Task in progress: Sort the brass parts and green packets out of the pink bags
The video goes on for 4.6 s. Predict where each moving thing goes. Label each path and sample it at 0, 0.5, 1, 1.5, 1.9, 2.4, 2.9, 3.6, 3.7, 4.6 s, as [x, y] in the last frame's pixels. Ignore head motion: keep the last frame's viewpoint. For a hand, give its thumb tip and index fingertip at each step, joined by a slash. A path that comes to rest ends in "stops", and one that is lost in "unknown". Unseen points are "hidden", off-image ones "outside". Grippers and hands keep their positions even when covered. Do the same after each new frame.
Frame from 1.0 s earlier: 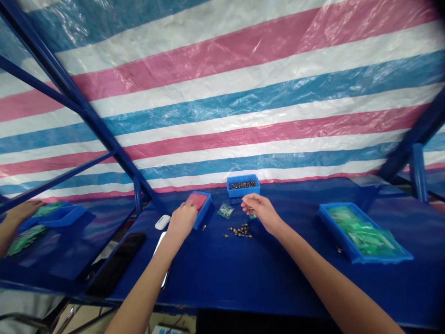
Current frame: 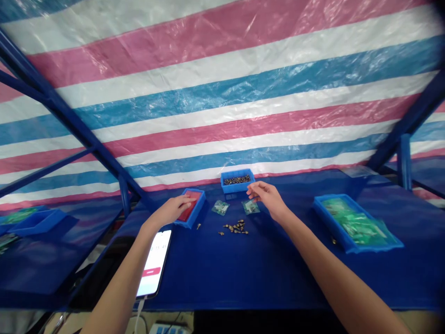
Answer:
small green packet: [251, 207] [250, 208] [244, 199] [331, 188] [333, 203] hidden hidden hidden hidden hidden
small green packet: [220, 208] [220, 208] [220, 208] [220, 208] [220, 208] [222, 209] [234, 202] [243, 207] [245, 208] [333, 204]
left hand: [191, 206]/[198, 199] [219, 193]/[224, 185] [243, 202]/[242, 199] [228, 202]/[228, 199] [220, 200]/[219, 198] [225, 206]/[220, 201] [238, 204]/[231, 202] [245, 206]/[243, 201] [246, 208]/[242, 206] [233, 202]/[238, 200]
right hand: [250, 185]/[249, 190] [250, 212]/[253, 204] [245, 202]/[244, 197] [332, 191]/[337, 191] [330, 204]/[337, 209] [271, 196]/[274, 199] [247, 207]/[246, 199] [249, 205]/[246, 201] [250, 209]/[250, 207] [343, 202]/[350, 205]

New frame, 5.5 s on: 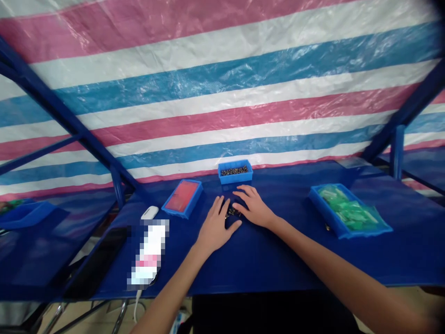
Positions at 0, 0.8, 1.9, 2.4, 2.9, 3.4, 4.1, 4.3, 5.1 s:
pile of small brass parts: [232, 212] hidden hidden [220, 197] hidden hidden [220, 200] stops
single brass part: [327, 227] [283, 216] hidden hidden hidden hidden hidden hidden hidden
left hand: [238, 221]/[230, 199] [256, 206]/[255, 190] [241, 196]/[241, 201] [216, 176]/[218, 188] unknown
right hand: [235, 204]/[232, 193] [284, 217]/[281, 206] [251, 181]/[247, 190] [241, 190]/[240, 197] [228, 207]/[224, 206] [229, 208]/[227, 210] [230, 174]/[230, 168] [227, 201]/[228, 197] [237, 208]/[238, 209]

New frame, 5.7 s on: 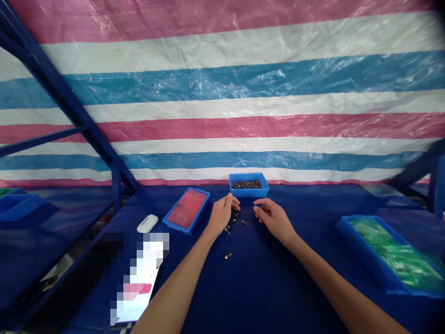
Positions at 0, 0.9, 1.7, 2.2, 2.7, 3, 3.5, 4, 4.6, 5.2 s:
right hand: [255, 206]/[255, 205] [253, 230]/[249, 226] [244, 229]/[243, 230] [254, 205]/[263, 191] [245, 222]/[238, 213] [245, 221]/[239, 217] [242, 221]/[239, 213] [246, 219]/[246, 220] [259, 208]/[256, 194] [248, 219]/[243, 214]

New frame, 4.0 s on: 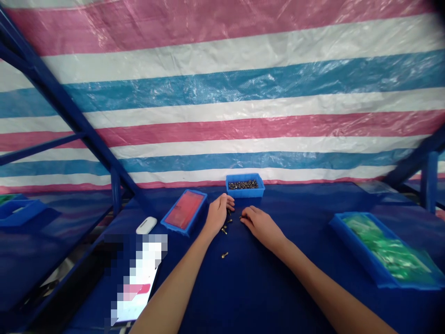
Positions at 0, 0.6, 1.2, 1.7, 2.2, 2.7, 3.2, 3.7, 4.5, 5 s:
left hand: [225, 193]/[234, 202] [225, 193]/[234, 203] [225, 193]/[234, 203] [225, 193]/[235, 203] [225, 193]/[234, 203] [225, 193]/[235, 203] [225, 193]/[235, 203] [225, 193]/[235, 204] [226, 193]/[235, 204] [223, 187]/[226, 192]
right hand: [243, 219]/[243, 220] [252, 207]/[251, 194] [244, 219]/[240, 214] [247, 248]/[249, 250] [258, 198]/[258, 197] [236, 228]/[227, 223] [242, 223]/[242, 226] [243, 256]/[243, 257] [249, 205]/[248, 208] [243, 215]/[241, 218]

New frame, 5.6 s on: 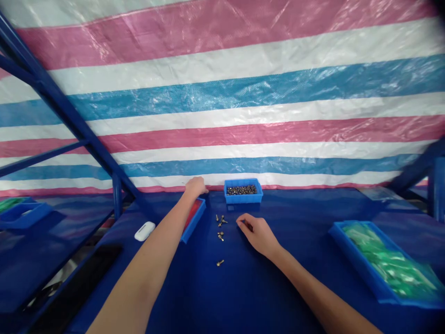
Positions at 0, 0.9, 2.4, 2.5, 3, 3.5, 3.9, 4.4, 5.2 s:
pile of small brass parts: [221, 225] hidden [234, 223] [236, 225] [233, 226] [229, 227] [226, 228] stops
left hand: [208, 191]/[203, 186] [233, 205]/[234, 207] [234, 214]/[243, 211] [237, 217]/[246, 213] [240, 219]/[250, 214] [240, 218]/[249, 215] [229, 205]/[237, 207] [234, 210]/[240, 210] [236, 211]/[242, 212]
right hand: [240, 222]/[238, 226] [240, 224]/[237, 227] [240, 226]/[240, 222] [240, 226]/[241, 222] [242, 228]/[242, 225] [246, 228]/[246, 230] [255, 202]/[254, 204] [261, 208]/[266, 215] [273, 239]/[270, 229]

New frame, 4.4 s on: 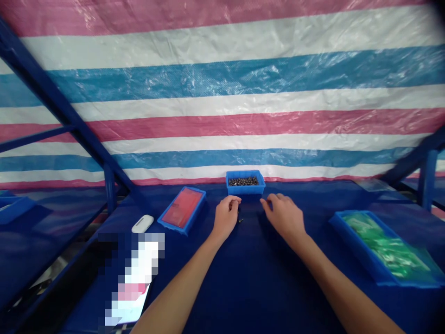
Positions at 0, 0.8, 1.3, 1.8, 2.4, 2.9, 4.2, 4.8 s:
right hand: [264, 200]/[269, 207] [276, 229]/[272, 220] [260, 195]/[260, 189] [243, 216]/[237, 207] [246, 213]/[245, 208] [253, 204]/[252, 203] [251, 201]/[251, 200] [237, 221]/[236, 220]

